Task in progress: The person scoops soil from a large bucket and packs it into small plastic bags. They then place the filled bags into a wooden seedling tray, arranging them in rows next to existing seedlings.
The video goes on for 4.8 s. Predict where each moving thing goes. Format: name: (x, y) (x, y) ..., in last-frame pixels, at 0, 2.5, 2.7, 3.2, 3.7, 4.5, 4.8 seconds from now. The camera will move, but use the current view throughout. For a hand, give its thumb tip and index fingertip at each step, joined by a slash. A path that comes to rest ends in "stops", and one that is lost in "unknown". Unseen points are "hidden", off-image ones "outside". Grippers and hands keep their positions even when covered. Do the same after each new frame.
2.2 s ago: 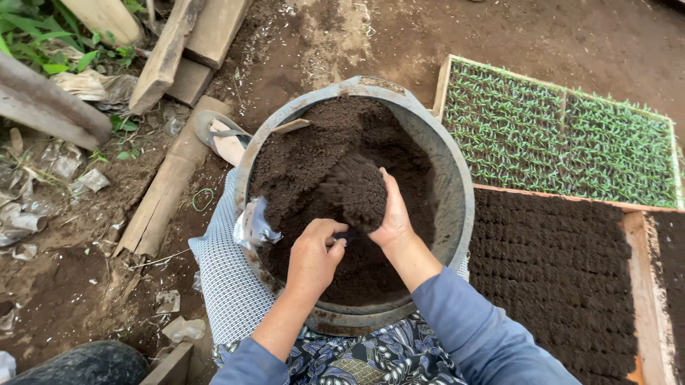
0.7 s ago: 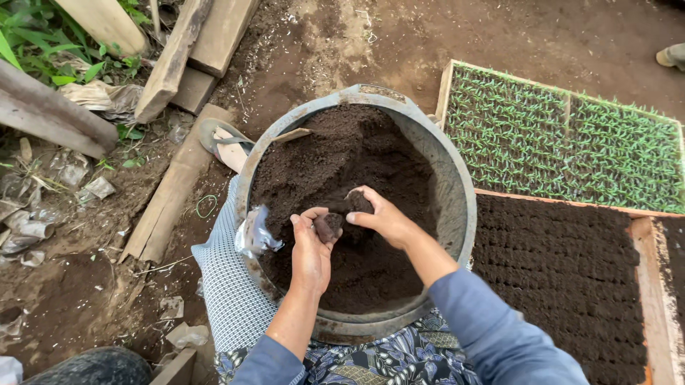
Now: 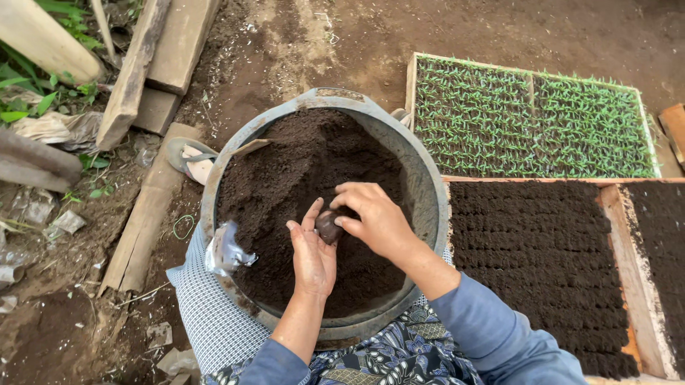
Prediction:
small plastic seedling bag: hidden hidden hidden (235, 245) (240, 251) (314, 275) (294, 244)
left hand: (285, 224)/(320, 201) (344, 266)/(342, 249) (333, 271)/(331, 251) (249, 251)/(222, 247) (233, 244)/(238, 241) (315, 285)/(304, 267) (280, 250)/(290, 253)
right hand: (337, 220)/(336, 206) (606, 191)/(609, 190) (551, 169)/(555, 160) (329, 275)/(313, 266) (310, 269)/(297, 254) (324, 262)/(329, 261) (333, 219)/(331, 204)

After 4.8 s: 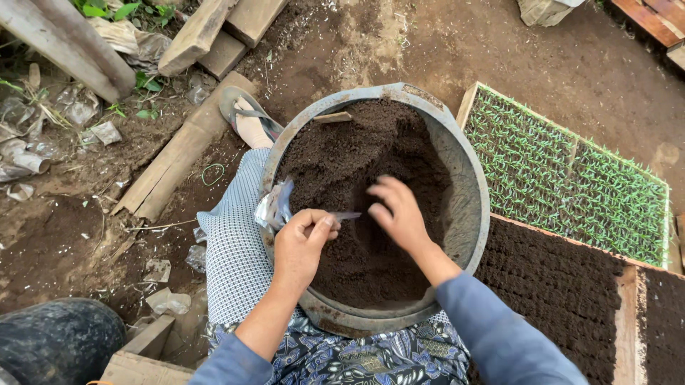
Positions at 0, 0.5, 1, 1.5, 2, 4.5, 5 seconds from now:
small plastic seedling bag: (342, 217) (349, 232) (360, 233) (371, 234) (336, 227) hidden hidden
left hand: (328, 218)/(336, 224) (350, 234)/(355, 225) (382, 239)/(368, 242) (351, 223)/(363, 210) (300, 207)/(328, 201) unknown
right hand: (375, 207)/(377, 193) (403, 171)/(379, 168) (403, 202)/(388, 205) (372, 241)/(376, 227) (356, 222)/(359, 197) (602, 276)/(601, 274) (600, 274)/(598, 273)

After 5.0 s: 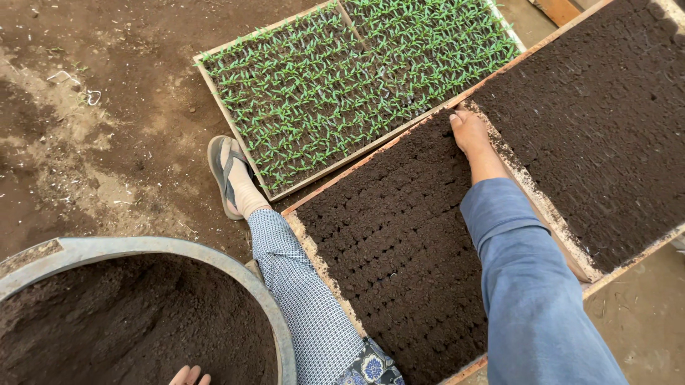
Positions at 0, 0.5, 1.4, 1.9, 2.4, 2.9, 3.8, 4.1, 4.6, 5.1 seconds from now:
right hand: (451, 115)/(452, 112) (449, 112)/(453, 106) outside outside outside outside outside outside (104, 353)/(91, 368) outside

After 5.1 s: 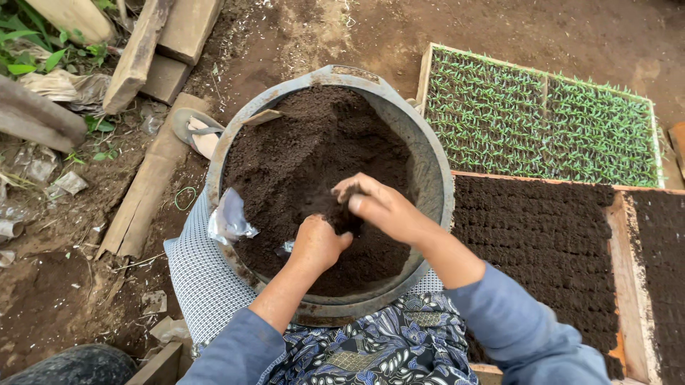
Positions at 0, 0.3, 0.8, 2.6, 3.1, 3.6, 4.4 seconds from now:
small plastic seedling bag: (335, 226) (344, 222) (296, 223) (626, 207) hidden hidden hidden
small plastic seedling bag: (287, 247) (287, 247) hidden hidden hidden hidden (353, 241)
left hand: (350, 225)/(336, 227) (342, 211)/(335, 190) (269, 215)/(293, 205) unknown
right hand: (351, 200)/(341, 199) (355, 227)/(359, 215) (321, 207)/(332, 177) (634, 209)/(660, 199) (615, 201)/(625, 193) (609, 200)/(623, 183) (361, 237)/(363, 240)

